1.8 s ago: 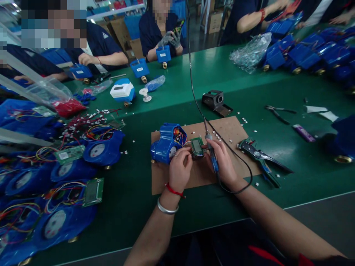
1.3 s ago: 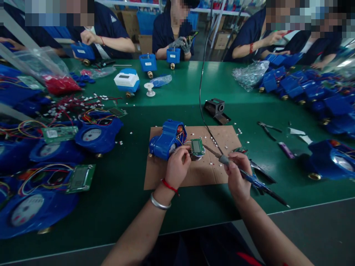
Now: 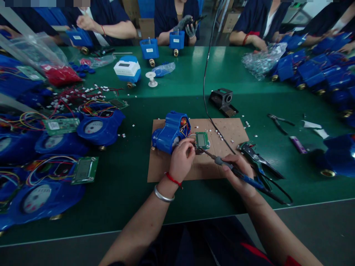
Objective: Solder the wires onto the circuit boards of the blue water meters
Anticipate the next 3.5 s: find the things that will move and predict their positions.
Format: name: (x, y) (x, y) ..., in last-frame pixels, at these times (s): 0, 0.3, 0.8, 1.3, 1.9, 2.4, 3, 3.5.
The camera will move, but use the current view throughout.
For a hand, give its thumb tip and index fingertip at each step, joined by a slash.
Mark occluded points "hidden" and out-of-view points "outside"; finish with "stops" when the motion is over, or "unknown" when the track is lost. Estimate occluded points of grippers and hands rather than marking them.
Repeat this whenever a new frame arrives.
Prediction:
blue soldering iron: (231, 167) (231, 167) (232, 167) (231, 168) (234, 165) (233, 165) (245, 153) (240, 147)
blue water meter housing: (170, 132) (170, 132) (170, 132) (170, 132) (170, 132) (170, 132) (170, 132) (176, 127)
thin red wire: (194, 145) (194, 145) (194, 145) (195, 144) (194, 144) (195, 144) (193, 138) hidden
left hand: (192, 148)/(195, 151) (192, 148)/(195, 150) (192, 149)/(195, 151) (192, 149)/(195, 151) (192, 149)/(194, 151) (192, 149)/(194, 151) (194, 151)/(197, 152) (186, 140)/(195, 133)
right hand: (222, 168)/(223, 163) (223, 169)/(223, 164) (224, 169)/(224, 164) (223, 169)/(223, 164) (227, 166)/(226, 161) (226, 166)/(225, 161) (240, 149)/(238, 143) (230, 141)/(229, 133)

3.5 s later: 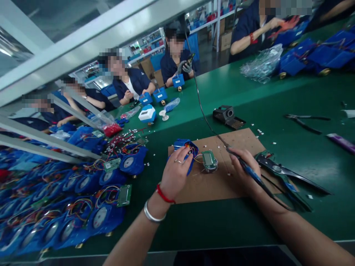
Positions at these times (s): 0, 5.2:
blue soldering iron: (242, 163) (236, 116)
green and black wire stripper: (279, 171) (231, 164)
blue water meter housing: (185, 151) (176, 160)
left hand: (188, 164)/(195, 156) (194, 164)/(198, 165)
right hand: (231, 158)/(228, 150) (223, 179)/(219, 167)

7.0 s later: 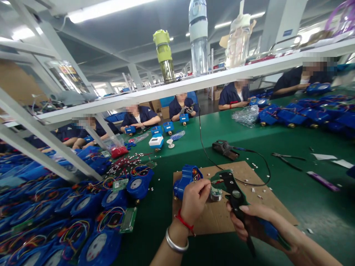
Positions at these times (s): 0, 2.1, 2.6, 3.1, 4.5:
green and black wire stripper: (236, 198) hidden hidden (260, 200) (246, 194)
thin red wire: (213, 182) (209, 184) (193, 180) (190, 182) hidden
left hand: (210, 185)/(213, 189) (209, 190)/(213, 189) (191, 179)/(193, 181) (190, 181)/(190, 180) (197, 211)/(203, 207)

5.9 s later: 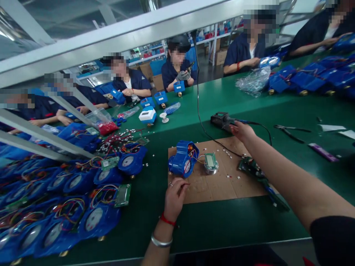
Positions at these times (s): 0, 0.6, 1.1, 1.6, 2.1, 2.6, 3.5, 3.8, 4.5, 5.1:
blue soldering iron: (237, 122) (262, 152) (221, 182) (219, 183) (219, 183) (219, 183) (219, 183) (219, 184) (223, 182) (223, 182)
right hand: (235, 122)/(237, 123) (252, 143)/(257, 142) (217, 182)/(215, 181) (214, 184)/(213, 183) (214, 185)/(214, 184) (214, 185)/(214, 184) (214, 184)/(214, 184) (215, 185)/(214, 184) (220, 181)/(219, 180) (220, 182)/(219, 181)

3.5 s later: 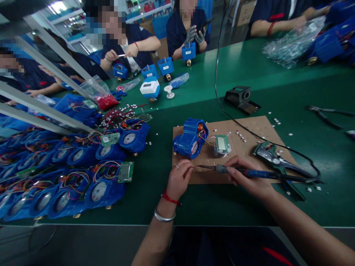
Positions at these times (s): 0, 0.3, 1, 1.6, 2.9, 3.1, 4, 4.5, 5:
blue soldering iron: (240, 171) (240, 172) (246, 170) (246, 170) (241, 172) (241, 172) (241, 171) (249, 171) (315, 128)
right hand: (227, 170)/(226, 169) (227, 170)/(226, 169) (234, 167)/(233, 166) (234, 168)/(233, 167) (228, 169)/(227, 170) (228, 169)/(227, 169) (228, 168)/(227, 170) (239, 167)/(236, 166) (306, 121)/(300, 122)

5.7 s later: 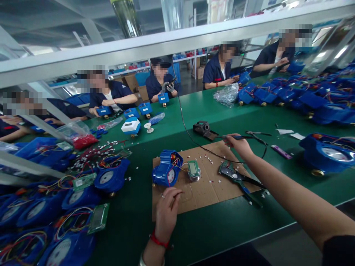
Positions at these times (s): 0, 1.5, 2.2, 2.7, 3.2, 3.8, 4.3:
blue soldering iron: (235, 137) (222, 160) (201, 169) (202, 169) (202, 169) (201, 170) (216, 171)
thin red wire: (182, 193) (187, 175) stops
left hand: (178, 195)/(183, 193) (187, 177)/(189, 177) (187, 176)/(189, 174) (186, 176)/(191, 174) (188, 175)/(190, 177) stops
right hand: (226, 137)/(227, 137) (215, 156)/(213, 149) (195, 173)/(194, 162) (196, 172)/(195, 162) (196, 172)/(194, 162) (195, 173)/(194, 163) (210, 171)/(212, 160)

